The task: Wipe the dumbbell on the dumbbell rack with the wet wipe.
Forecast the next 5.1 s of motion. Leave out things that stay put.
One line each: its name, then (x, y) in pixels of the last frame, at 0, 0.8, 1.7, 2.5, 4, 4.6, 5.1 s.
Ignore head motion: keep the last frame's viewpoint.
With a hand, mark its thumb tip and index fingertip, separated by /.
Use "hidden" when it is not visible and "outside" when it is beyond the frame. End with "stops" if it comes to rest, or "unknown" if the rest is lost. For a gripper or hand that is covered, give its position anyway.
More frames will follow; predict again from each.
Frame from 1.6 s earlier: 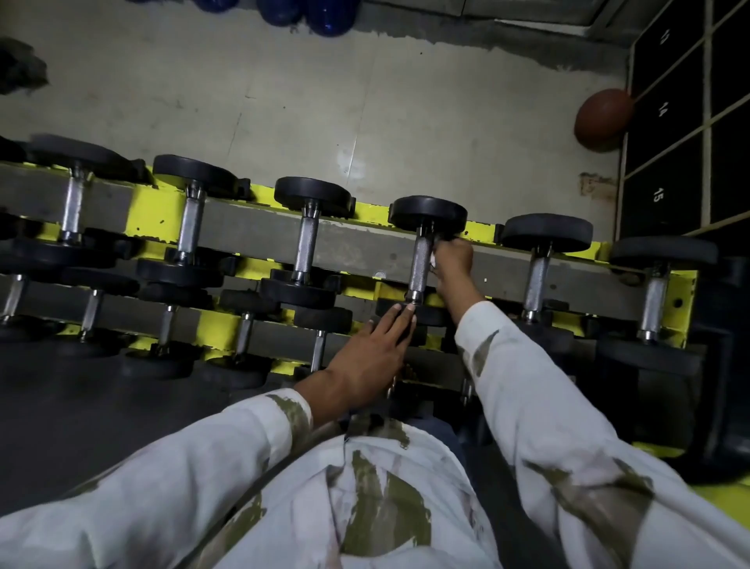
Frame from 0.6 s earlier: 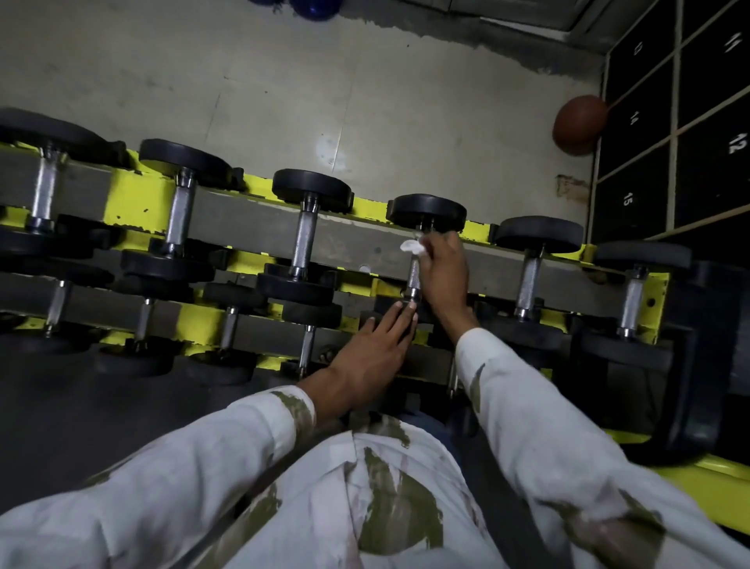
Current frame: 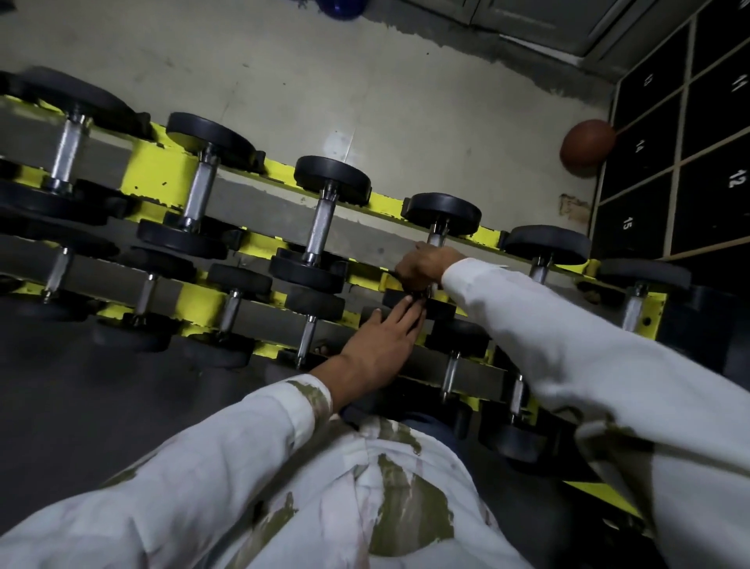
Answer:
white wet wipe: (467, 270) (520, 302) (533, 312) (540, 284) (509, 301) (517, 271) (547, 271)
left hand: (395, 345)/(419, 302) (514, 390)/(538, 341) (531, 401)/(547, 345) (517, 396)/(542, 346) (521, 398)/(545, 347) stops
right hand: (415, 280)/(415, 278) (535, 312)/(527, 308) (535, 317)/(541, 314) (544, 293)/(539, 286) (526, 315)/(516, 301) (536, 263)/(525, 260) (548, 286)/(542, 273)

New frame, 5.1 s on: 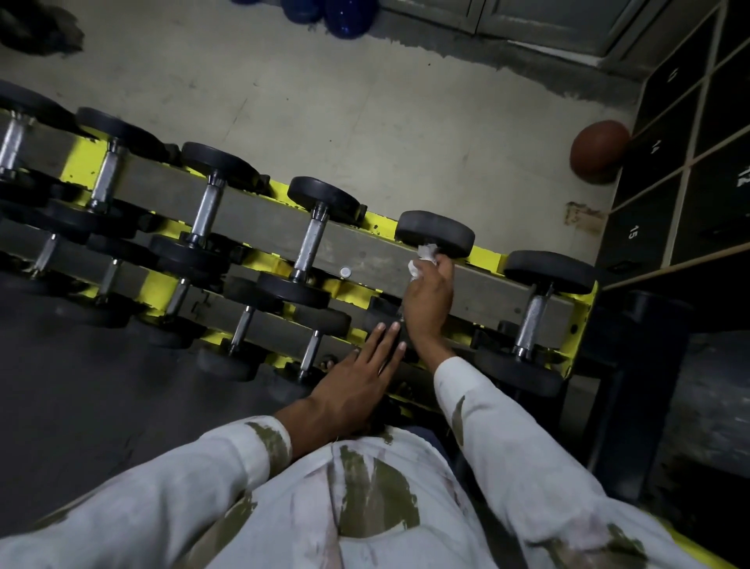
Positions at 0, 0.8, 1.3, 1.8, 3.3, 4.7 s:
white wet wipe: (422, 258) (421, 291) (420, 311) (409, 257) (413, 307) hidden
left hand: (377, 392)/(399, 336) (377, 384)/(400, 337) (377, 385)/(398, 337) (367, 383)/(396, 338) (375, 384)/(397, 338) (360, 384)/(395, 339)
right hand: (422, 274)/(419, 260) (393, 304)/(396, 307) (415, 313)/(418, 311) (434, 261)/(428, 250) (414, 313)/(420, 309) (402, 290)/(403, 287)

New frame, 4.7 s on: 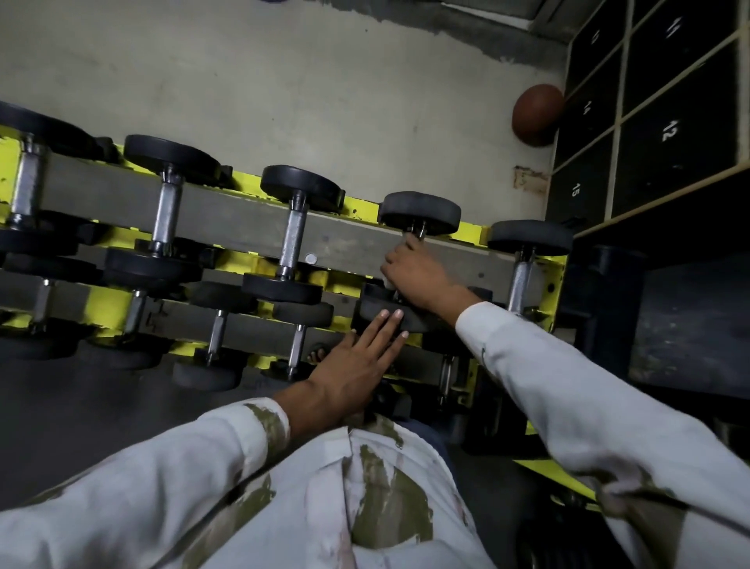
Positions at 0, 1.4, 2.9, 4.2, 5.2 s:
white wet wipe: hidden (418, 278) hidden (427, 242) hidden
left hand: (371, 373)/(400, 324) (389, 380)/(401, 326) (369, 376)/(398, 327) (376, 374)/(402, 327) (371, 383)/(399, 325)
right hand: (395, 274)/(395, 271) (414, 290)/(404, 290) (401, 266)/(402, 264) (423, 253)/(426, 244) (399, 280)/(399, 276)

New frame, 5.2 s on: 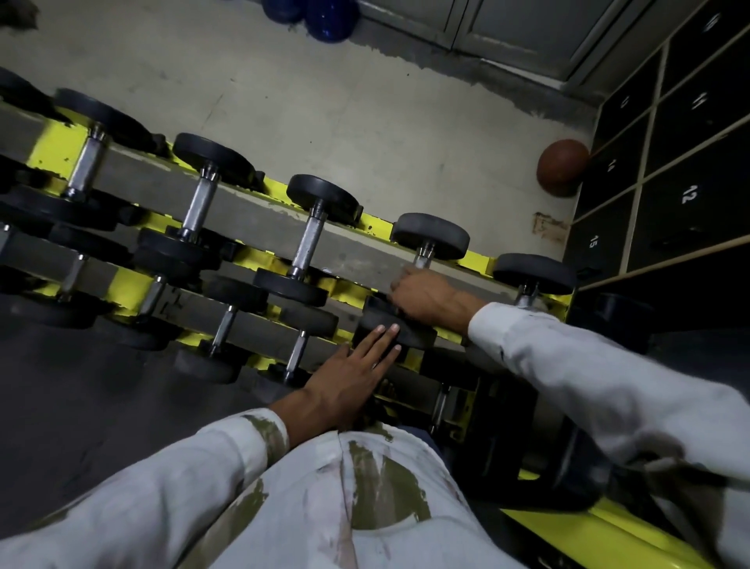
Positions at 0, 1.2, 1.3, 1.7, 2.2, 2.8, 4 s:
white wet wipe: hidden (411, 267) (417, 274) (403, 271) (424, 294) (421, 264) hidden
right hand: (402, 295)/(403, 292) (422, 281)/(412, 268) (422, 288)/(417, 276) (420, 279)/(411, 263) (422, 300)/(423, 293) (428, 275)/(426, 261) (393, 306)/(397, 307)

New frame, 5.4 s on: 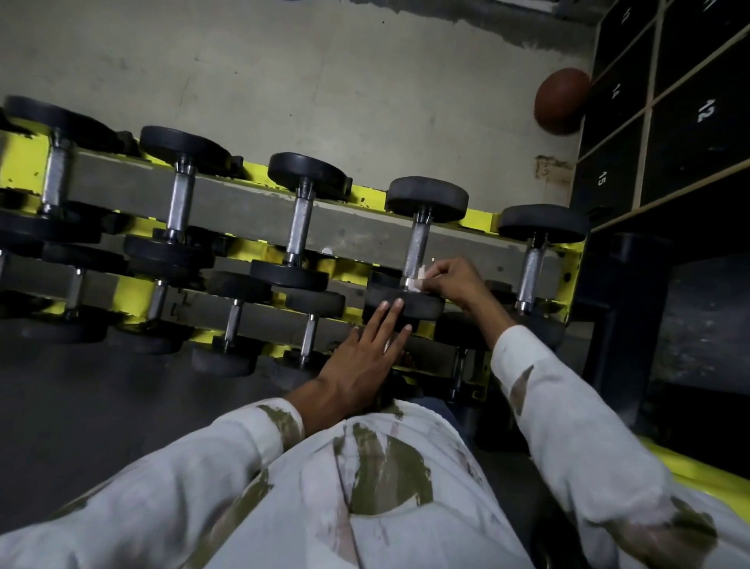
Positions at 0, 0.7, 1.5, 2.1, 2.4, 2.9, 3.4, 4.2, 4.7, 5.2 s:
white wet wipe: (417, 279) (400, 231) (421, 230) (437, 229) (400, 252) (420, 274) (516, 268) (527, 301) (516, 273) (549, 251)
left hand: (382, 369)/(407, 317) (381, 374)/(408, 318) (376, 374)/(404, 316) (376, 377)/(402, 316) (370, 375)/(402, 317) (385, 375)/(405, 313) (472, 373)/(492, 315) (524, 390)/(545, 331) (523, 384)/(550, 331) (516, 389)/(544, 332)
right hand: (417, 288)/(422, 286) (414, 239)/(413, 235) (399, 278)/(407, 281) (433, 236)/(430, 234) (428, 244)/(418, 242) (419, 285)/(424, 283) (524, 271)/(515, 264) (534, 291)/(529, 293) (537, 278)/(533, 264) (550, 252)/(549, 253)

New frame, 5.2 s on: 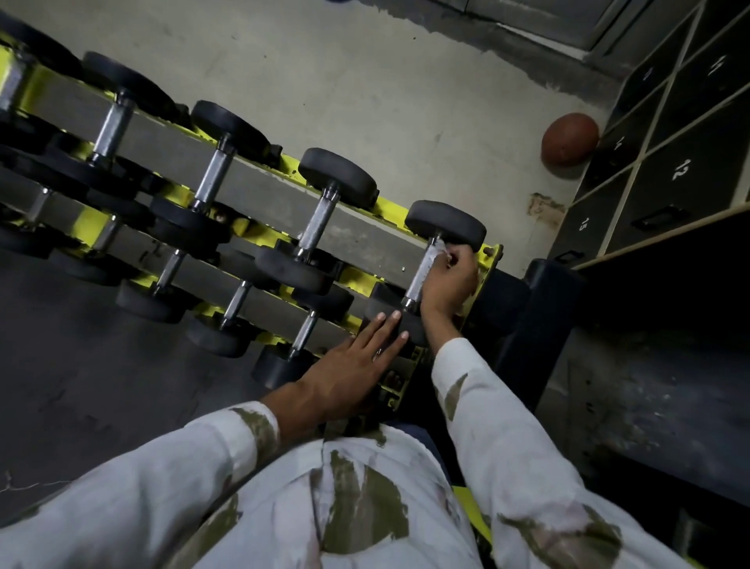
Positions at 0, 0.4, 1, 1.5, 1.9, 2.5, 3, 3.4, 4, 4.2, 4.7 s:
white wet wipe: (442, 252) (424, 243) (410, 288) (413, 279) (415, 288) (418, 265) (419, 251) (426, 263) (427, 281) (427, 287) (427, 300)
left hand: (366, 378)/(403, 325) (358, 371)/(401, 326) (359, 372)/(400, 327) (379, 386)/(402, 327) (374, 389)/(403, 328) (370, 383)/(404, 328) (370, 383)/(405, 328) (380, 387)/(402, 327) (380, 385)/(404, 327) (381, 386)/(404, 327) (385, 380)/(403, 326)
right hand: (443, 254)/(441, 254) (411, 278)/(413, 271) (415, 275)/(410, 276) (414, 284)/(410, 285) (421, 293)/(422, 283) (437, 277)/(425, 265) (442, 255)/(435, 244) (434, 268)/(428, 262) (407, 283)/(406, 285) (405, 294)/(407, 299) (425, 310)/(421, 300)

